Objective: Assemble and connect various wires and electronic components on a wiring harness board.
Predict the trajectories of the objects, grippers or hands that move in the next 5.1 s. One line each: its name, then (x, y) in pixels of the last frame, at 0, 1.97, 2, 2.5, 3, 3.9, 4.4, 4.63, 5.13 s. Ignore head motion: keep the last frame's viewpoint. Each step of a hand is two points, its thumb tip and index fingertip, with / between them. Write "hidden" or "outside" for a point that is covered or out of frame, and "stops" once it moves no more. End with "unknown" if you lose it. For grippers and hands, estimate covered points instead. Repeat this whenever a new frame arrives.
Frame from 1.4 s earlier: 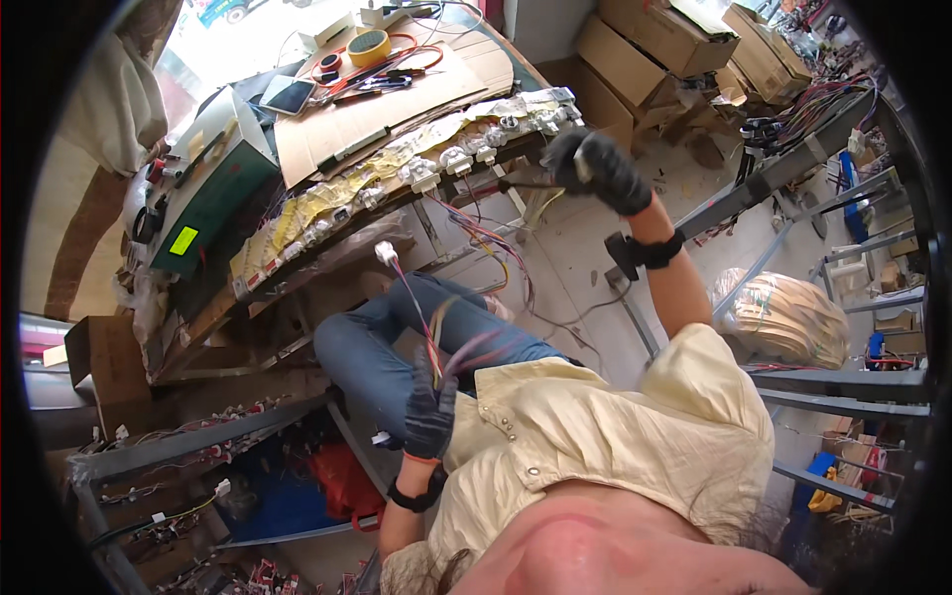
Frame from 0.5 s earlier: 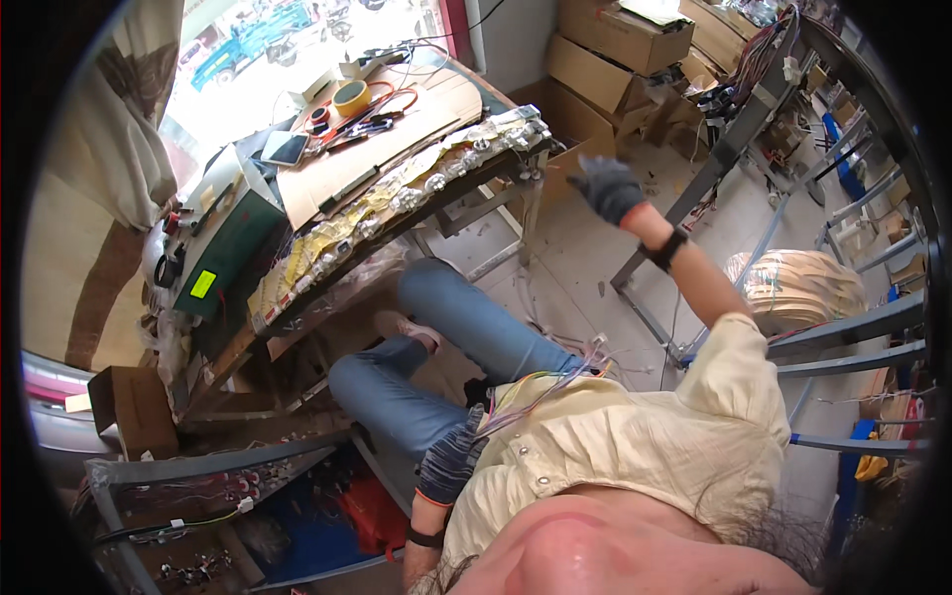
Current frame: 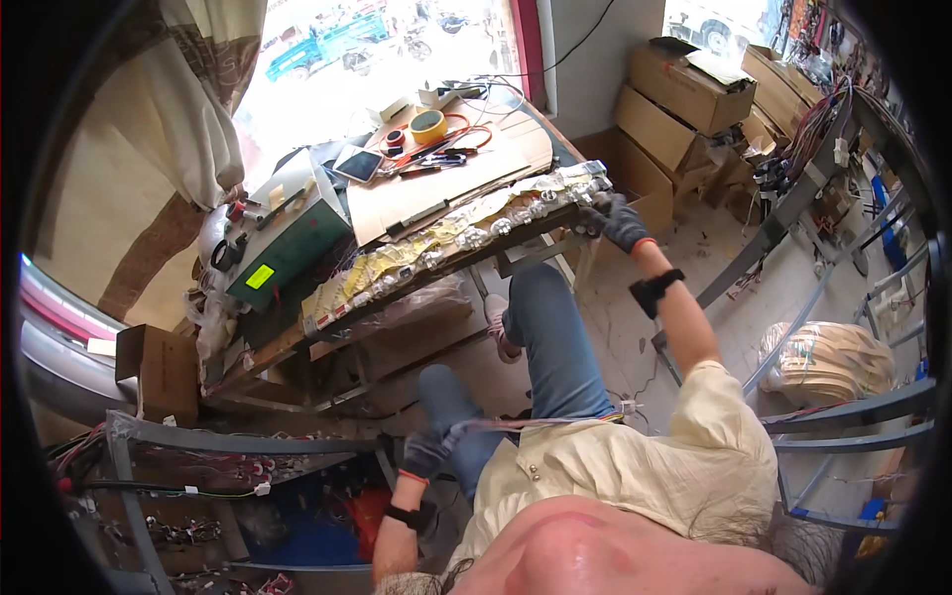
multicolored wire harness with black sleeves: (181, 489) (181, 489) (181, 489) (181, 489) (220, 484) (483, 412) (507, 333) (479, 320) (579, 401)
left hand: (465, 432)/(453, 432) (370, 441)/(349, 429) (373, 434)/(351, 420) (413, 334)/(392, 316) (422, 316)/(403, 299) (475, 461)/(459, 443) (427, 415)/(427, 398) (373, 412)/(369, 393) (463, 474)/(442, 457)
right hand: (593, 211)/(609, 200) (632, 321)/(637, 313) (628, 308)/(633, 299) (613, 333)/(613, 320) (613, 333)/(614, 322) (468, 337)/(445, 342) (607, 236)/(602, 243) (624, 234)/(617, 236) (741, 296)/(729, 271)

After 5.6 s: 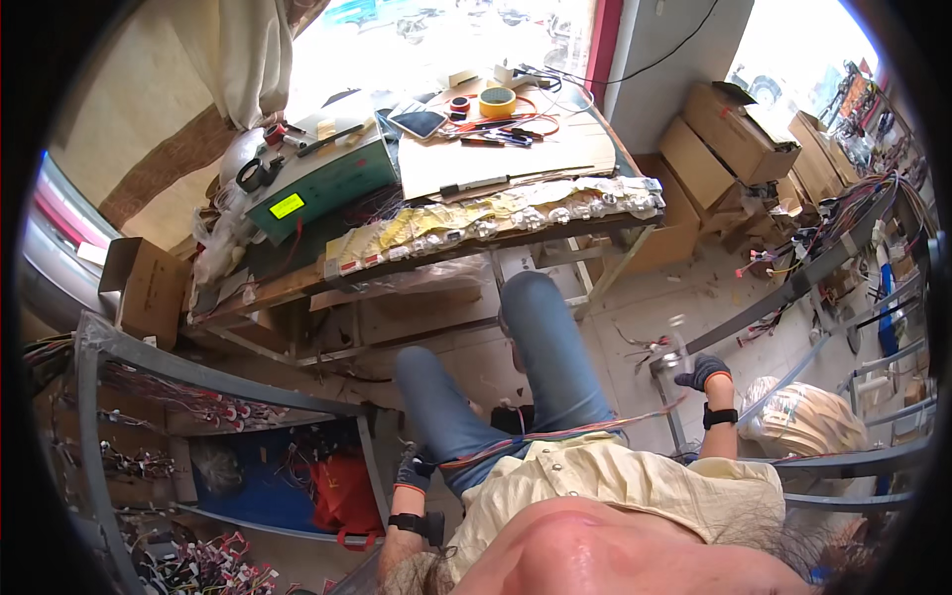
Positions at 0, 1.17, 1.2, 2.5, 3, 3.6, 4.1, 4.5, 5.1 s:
multicolored wire harness with black sleeves: (550, 434) (390, 423) (389, 422) (405, 401) (401, 390) (400, 384) (406, 383) (413, 384) (434, 359)
left hand: (415, 446)/(416, 439) (396, 428)/(409, 417) (394, 425)/(408, 416) (406, 389)/(417, 381) (400, 373)/(415, 368) (402, 372)/(414, 367) (406, 366)/(421, 364) (404, 366)/(429, 360) (429, 344)/(448, 333)
right hand: (684, 371)/(694, 357) (371, 283)/(369, 286) (371, 282)/(370, 285) (395, 295)/(395, 298) (389, 280)/(390, 284) (409, 274)/(403, 279) (416, 263)/(409, 278) (451, 299)/(436, 286) (436, 264)/(434, 269)

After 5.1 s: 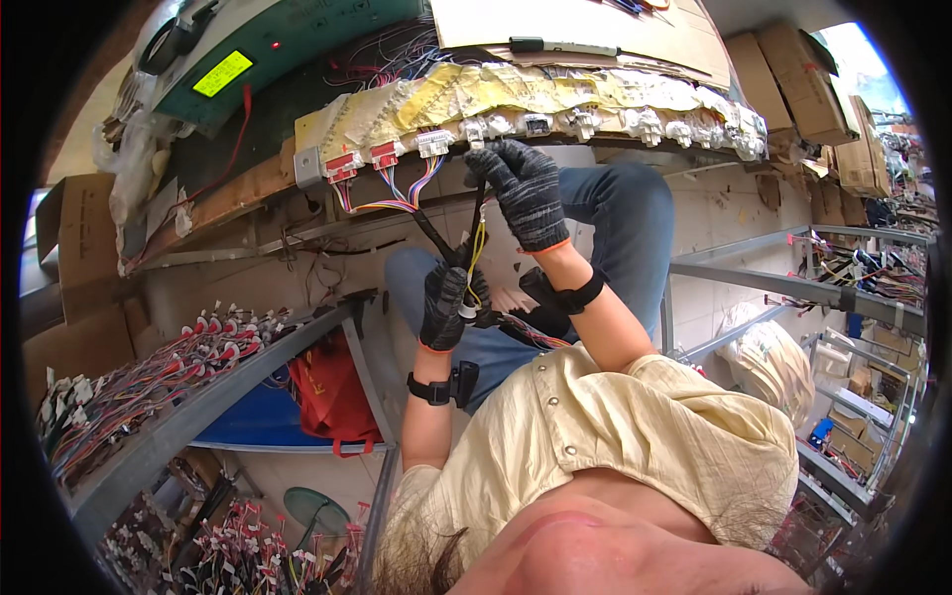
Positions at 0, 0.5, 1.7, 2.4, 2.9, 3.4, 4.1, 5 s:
multicolored wire harness with black sleeves: (476, 309) (478, 304) (530, 265) (496, 247) (496, 246) (530, 246) (550, 249) (571, 234)
left hand: (456, 271)/(474, 245) (460, 269)/(481, 247) (538, 300)/(536, 280) (573, 299)/(574, 273) (541, 255)/(552, 243) (530, 244)/(545, 224) (532, 312)/(543, 298) (600, 290)/(602, 272)
right hand: (479, 158)/(471, 163) (476, 161)/(471, 163) (526, 162)/(528, 161) (522, 155)/(517, 160) (532, 149)/(528, 154) (545, 251)/(547, 231) (569, 180)/(574, 167) (601, 171)/(612, 168)

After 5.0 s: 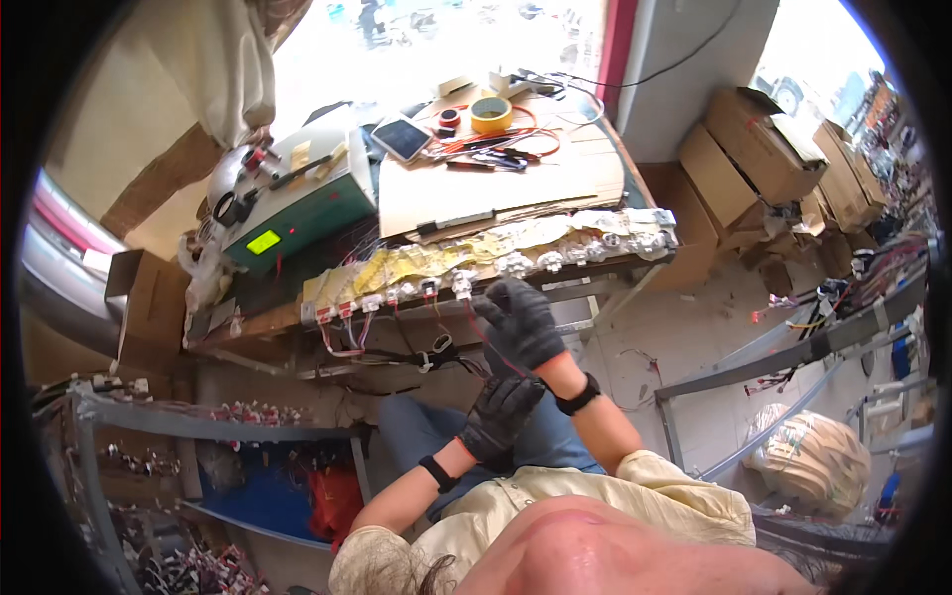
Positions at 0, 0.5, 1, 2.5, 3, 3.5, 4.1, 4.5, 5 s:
multicolored wire harness with black sleeves: (483, 364) (537, 409) (492, 408) (500, 398) (509, 388) (519, 351) (526, 353) (509, 345) (516, 359)
left hand: (531, 412)/(531, 397) (509, 430)/(515, 416) (511, 395)/(507, 389) (307, 418)/(299, 418) (469, 383)/(496, 380) (548, 378)/(537, 354) (520, 392)/(515, 374) (485, 359)/(480, 354) (459, 352)/(427, 317)
right hand: (487, 311)/(500, 307) (597, 379)/(584, 378) (473, 458)/(468, 447) (519, 308)/(526, 287) (524, 301)/(532, 287) (545, 322)/(540, 319) (557, 279)/(546, 290) (555, 341)/(556, 351) (579, 359)/(567, 352)

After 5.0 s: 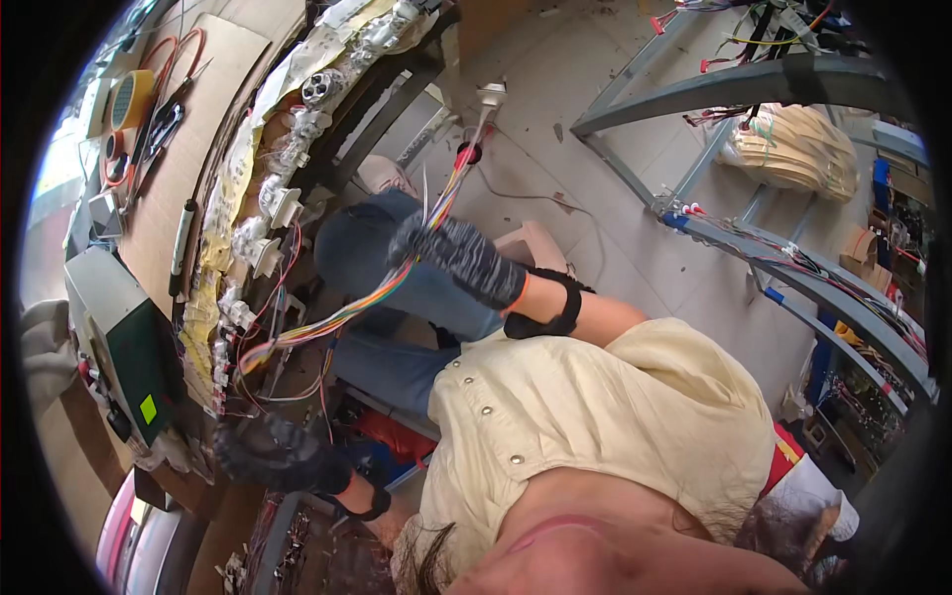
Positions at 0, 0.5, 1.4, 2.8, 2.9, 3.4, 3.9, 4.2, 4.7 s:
multicolored wire harness with black sleeves: (350, 312) (315, 357) (290, 342) (325, 304) (326, 317) (335, 313) (331, 308) stops
left hand: (286, 401)/(238, 405) (431, 285)/(414, 258) (386, 221)/(359, 186) (507, 263)/(518, 264) (509, 242)/(522, 224) (532, 220)/(536, 199) (491, 221)/(492, 192) (485, 220)/(482, 194) (478, 227)/(472, 200)
right hand: (422, 238)/(402, 239) (464, 290)/(464, 273) (334, 174)/(336, 153) (552, 156)/(524, 163) (512, 258)/(498, 262) (573, 117)/(513, 124) (535, 27)/(504, 29) (498, 11)/(476, 47) (466, 19)/(453, 45)

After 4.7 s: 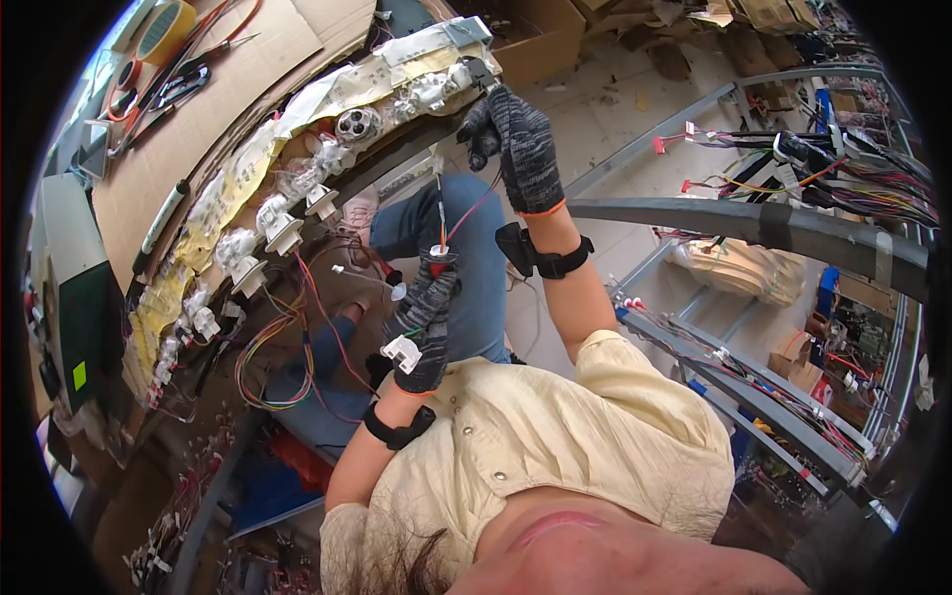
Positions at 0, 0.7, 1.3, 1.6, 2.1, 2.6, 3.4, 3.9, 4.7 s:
multicolored wire harness with black sleeves: (295, 339) (287, 345) (286, 346) (286, 343) (283, 341) (285, 341) (276, 348) (269, 352) (268, 346)
left hand: (444, 298)/(446, 272) (456, 306)/(466, 288) (455, 292)/(468, 290) (455, 279)/(468, 274) (428, 239)/(429, 219) (421, 241)/(406, 224) (393, 261)/(401, 231) (396, 271)/(390, 242) (408, 243)/(414, 204)
right hand: (496, 103)/(474, 122) (461, 130)/(446, 131) (453, 126)/(440, 123) (431, 163)/(411, 167) (430, 131)/(425, 137) (427, 132)/(425, 142) (393, 202)/(378, 196) (371, 188)/(368, 179) (392, 136)/(380, 91)

